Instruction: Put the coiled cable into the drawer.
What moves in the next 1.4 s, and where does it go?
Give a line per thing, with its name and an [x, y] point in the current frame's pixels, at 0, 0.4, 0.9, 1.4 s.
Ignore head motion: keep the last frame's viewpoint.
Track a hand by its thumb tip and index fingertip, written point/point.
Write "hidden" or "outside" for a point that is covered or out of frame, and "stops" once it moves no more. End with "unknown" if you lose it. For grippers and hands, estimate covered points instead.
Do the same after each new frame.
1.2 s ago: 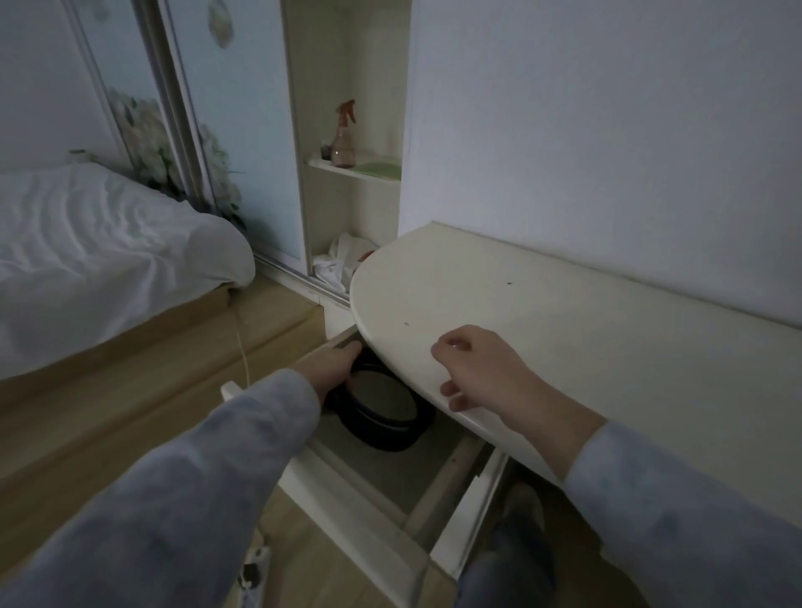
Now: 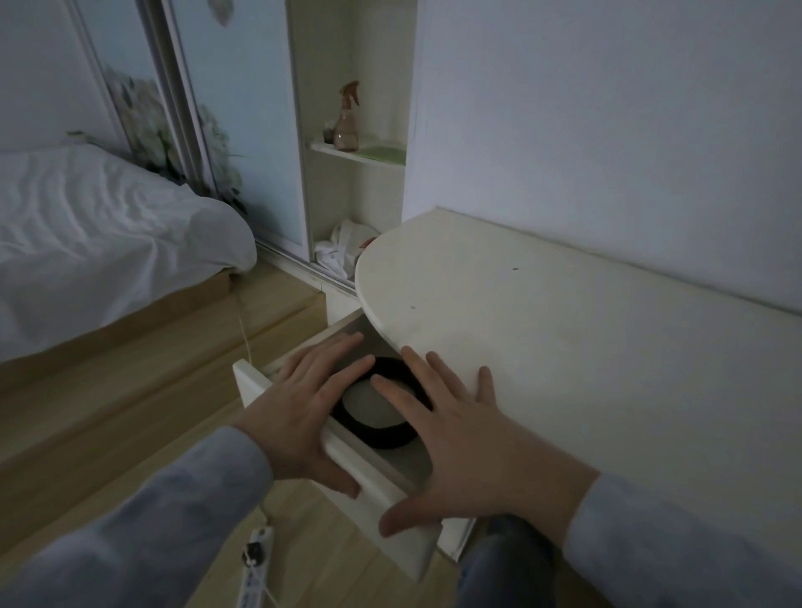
white wooden drawer: [338, 466] [378, 429] [409, 392] [435, 402]
left hand: [365, 486]/[375, 349] [408, 439]/[402, 341] [441, 400]/[444, 329] [451, 368]/[438, 309]
right hand: [380, 521]/[377, 366] [419, 447]/[417, 340] [467, 404]/[463, 310] [435, 407]/[470, 304]

